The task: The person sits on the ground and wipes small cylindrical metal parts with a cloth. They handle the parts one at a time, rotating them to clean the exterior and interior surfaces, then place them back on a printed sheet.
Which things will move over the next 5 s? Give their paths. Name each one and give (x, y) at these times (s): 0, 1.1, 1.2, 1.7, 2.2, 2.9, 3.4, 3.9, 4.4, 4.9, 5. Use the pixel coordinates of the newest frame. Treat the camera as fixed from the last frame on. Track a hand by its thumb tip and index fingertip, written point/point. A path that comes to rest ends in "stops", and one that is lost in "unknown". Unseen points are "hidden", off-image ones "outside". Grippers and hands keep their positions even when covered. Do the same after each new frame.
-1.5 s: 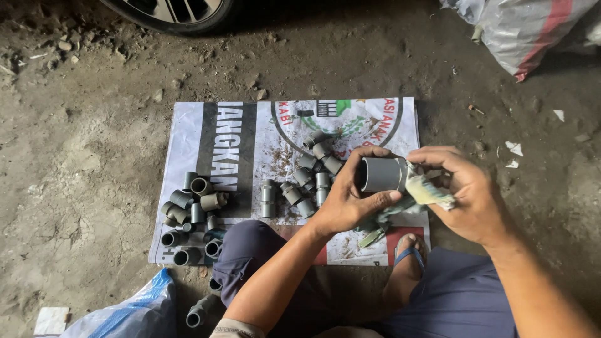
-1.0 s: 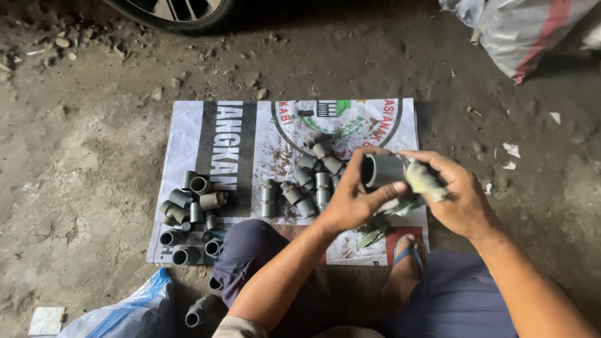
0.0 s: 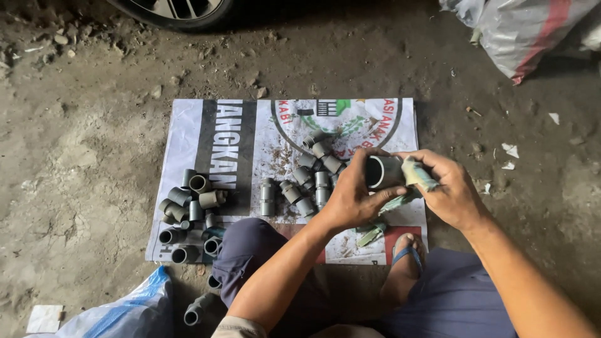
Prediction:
large gray threaded pipe adapter: (387, 172) (384, 169) (381, 170) (375, 170) (379, 162) (374, 168) (379, 162) (388, 166) (387, 170) (370, 166) (375, 169)
green and cream cloth rag: (413, 186) (414, 185) (415, 185) (413, 188) (412, 190) (397, 202) (393, 200) (405, 192) (402, 198) (401, 193) (399, 192)
left hand: (403, 187)/(384, 150) (380, 178)/(379, 156) (378, 175)/(377, 157) (365, 159)/(371, 154) (389, 181)/(375, 151) (350, 141)/(385, 161) (357, 152)/(380, 152) (375, 167)/(379, 156) (375, 155)/(381, 165) (360, 147)/(376, 156) (364, 148)/(381, 158)
right hand: (409, 170)/(396, 156) (419, 162)/(403, 156) (420, 169)/(402, 159) (425, 177)/(405, 159) (422, 174)/(421, 159) (397, 193)/(399, 172) (402, 183)/(400, 171) (419, 165)/(418, 151) (416, 169)/(415, 164) (404, 170)/(402, 165) (408, 166)/(402, 157)

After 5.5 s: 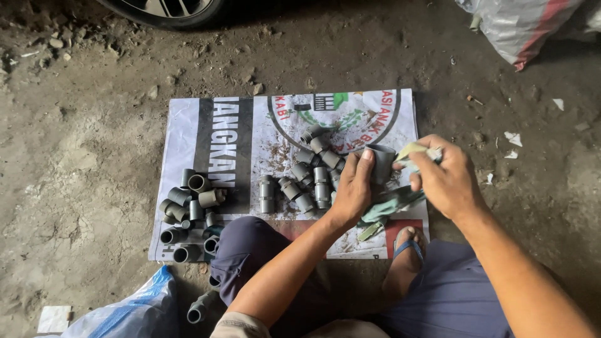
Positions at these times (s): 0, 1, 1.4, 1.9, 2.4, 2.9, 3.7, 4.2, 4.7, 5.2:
large gray threaded pipe adapter: (379, 164) (369, 159) (354, 156) (348, 165) (363, 161) (363, 154) (371, 164) (372, 170) (380, 185) (401, 169)
green and cream cloth rag: (401, 191) (371, 212) (367, 208) (404, 201) (368, 204) (368, 190) (378, 201) (412, 176) (381, 225) (404, 209)
left hand: (368, 150)/(374, 167) (349, 153)/(361, 153) (335, 139)/(358, 152) (331, 136)/(368, 155) (343, 146)/(368, 149) (340, 156)/(360, 147) (347, 160)/(367, 162) (350, 158)/(370, 157) (362, 160)/(373, 170) (402, 198)/(397, 156)
right hand: (405, 155)/(398, 159) (381, 206)/(358, 204) (358, 242)/(360, 248) (448, 200)/(435, 201) (370, 194)/(365, 183) (366, 181)/(366, 173) (364, 186)/(377, 181) (446, 155)/(437, 155) (378, 206)/(395, 215) (399, 179)/(420, 184)

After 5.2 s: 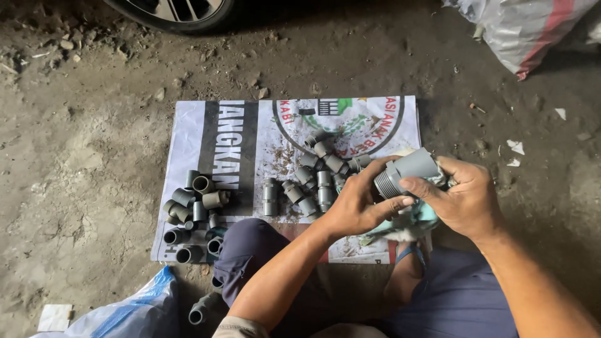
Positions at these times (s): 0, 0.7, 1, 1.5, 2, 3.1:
large gray threaded pipe adapter: (407, 173) (388, 184) (394, 185) (380, 169) (393, 180) (384, 189)
green and cream cloth rag: (409, 212) (442, 173) (439, 175) (428, 178) (402, 196) (409, 209)
left hand: (409, 201)/(403, 160) (397, 200)/(392, 164) (404, 198)/(397, 163) (397, 196)/(388, 158) (396, 202)/(383, 157) (397, 214)/(395, 179)
right hand: (405, 182)/(425, 188) (510, 130)/(505, 169) (496, 133)/(485, 167) (477, 139)/(474, 159) (405, 201)/(407, 166) (407, 199)/(410, 193)

